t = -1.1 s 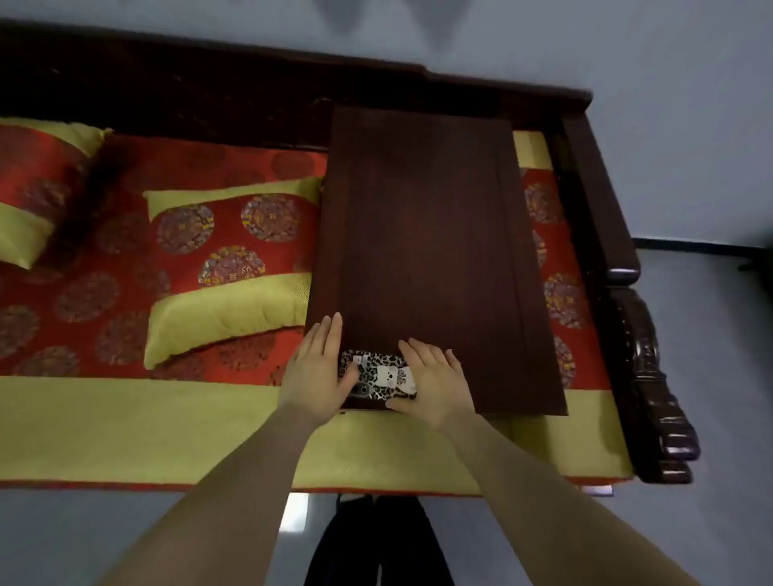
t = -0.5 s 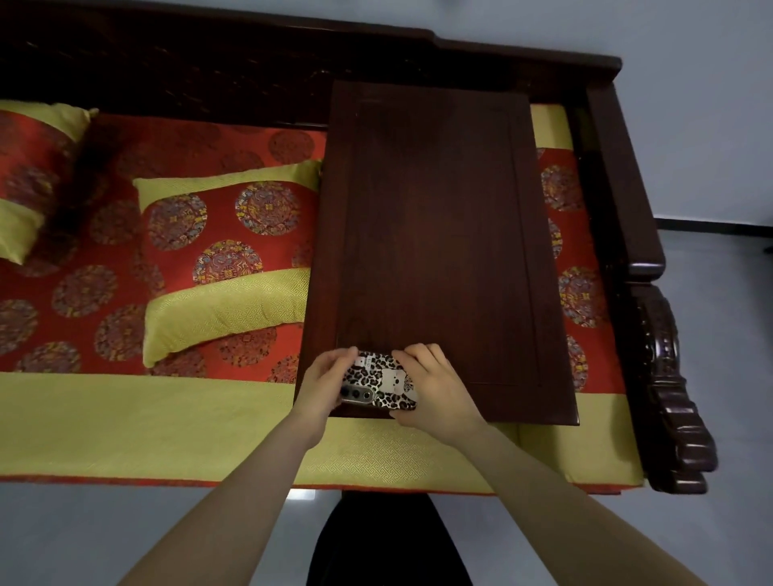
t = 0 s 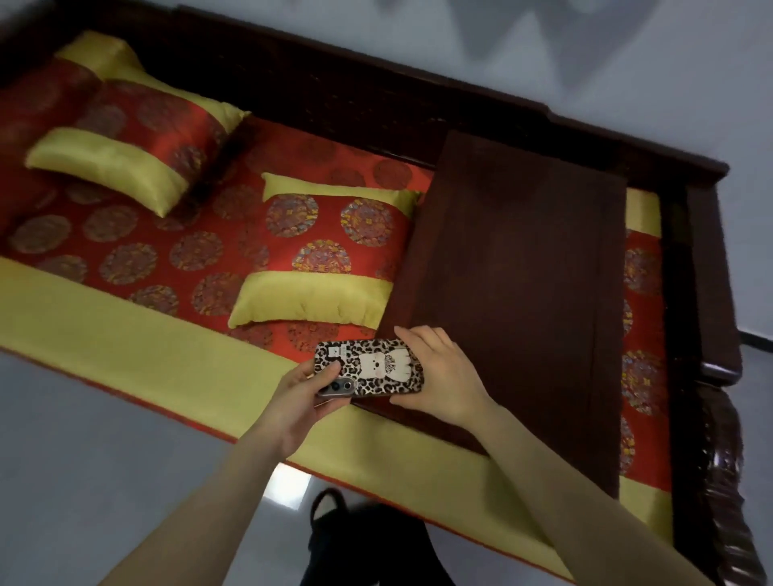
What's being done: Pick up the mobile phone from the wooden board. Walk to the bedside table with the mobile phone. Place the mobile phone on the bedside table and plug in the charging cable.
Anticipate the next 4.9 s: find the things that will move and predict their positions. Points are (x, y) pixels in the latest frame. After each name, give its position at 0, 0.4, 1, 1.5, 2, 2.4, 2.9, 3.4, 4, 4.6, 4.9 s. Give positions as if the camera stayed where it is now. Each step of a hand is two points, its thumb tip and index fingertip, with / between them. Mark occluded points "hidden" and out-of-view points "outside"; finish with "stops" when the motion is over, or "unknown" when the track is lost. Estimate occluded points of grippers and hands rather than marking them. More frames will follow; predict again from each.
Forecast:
phone in leopard-print case: (368, 367) (45, 395) outside outside outside outside outside outside outside outside outside
white charging cable: hidden hidden hidden (34, 61) (34, 61) (34, 61) (34, 61) (34, 61) (34, 61) (34, 61) (14, 47)
left hand: (341, 367)/(344, 366) outside outside outside outside outside outside outside outside outside outside
right hand: (389, 401)/(396, 327) (86, 418)/(46, 342) outside outside outside outside outside outside outside outside outside

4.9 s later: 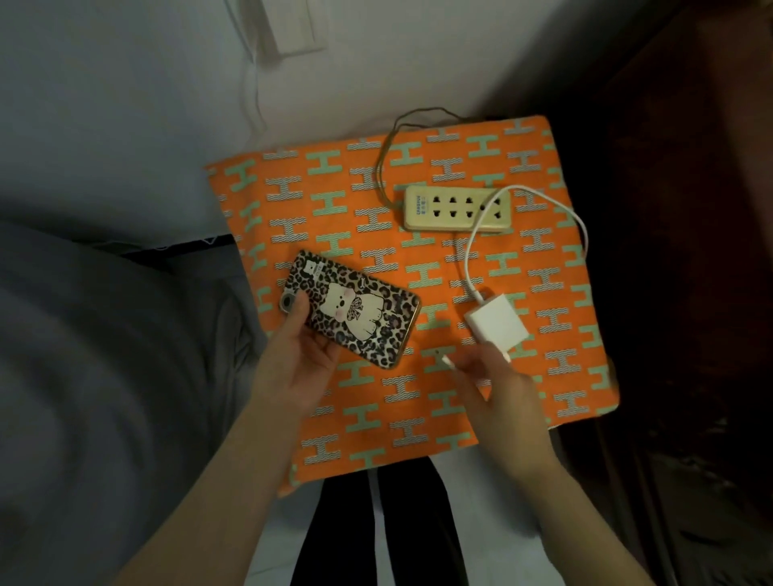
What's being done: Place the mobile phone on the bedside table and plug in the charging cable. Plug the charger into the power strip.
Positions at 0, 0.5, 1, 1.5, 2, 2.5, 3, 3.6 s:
phone in leopard-print case: (351, 308) (354, 309) (369, 307) (381, 310) (364, 326) (379, 332) stops
white charger adapter: (496, 324) (496, 324) (496, 324) (496, 324) (495, 322) (506, 192) (477, 186) (478, 195)
white charging cable: (583, 230) (581, 234) (583, 234) (585, 235) (585, 232) (598, 194) (594, 191) (598, 205)
left hand: (312, 294)/(328, 283) (313, 296)/(330, 286) (330, 294)/(347, 287) (341, 300)/(351, 289) (347, 282)/(341, 289) (436, 241)/(434, 176) (430, 233)/(429, 181) (430, 232)/(429, 181)
right hand: (451, 370)/(450, 368) (450, 349)/(446, 339) (464, 341)/(464, 332) (468, 345)/(465, 338) (467, 334)/(506, 287) (492, 191)/(536, 157) (448, 189)/(492, 161) (447, 205)/(493, 170)

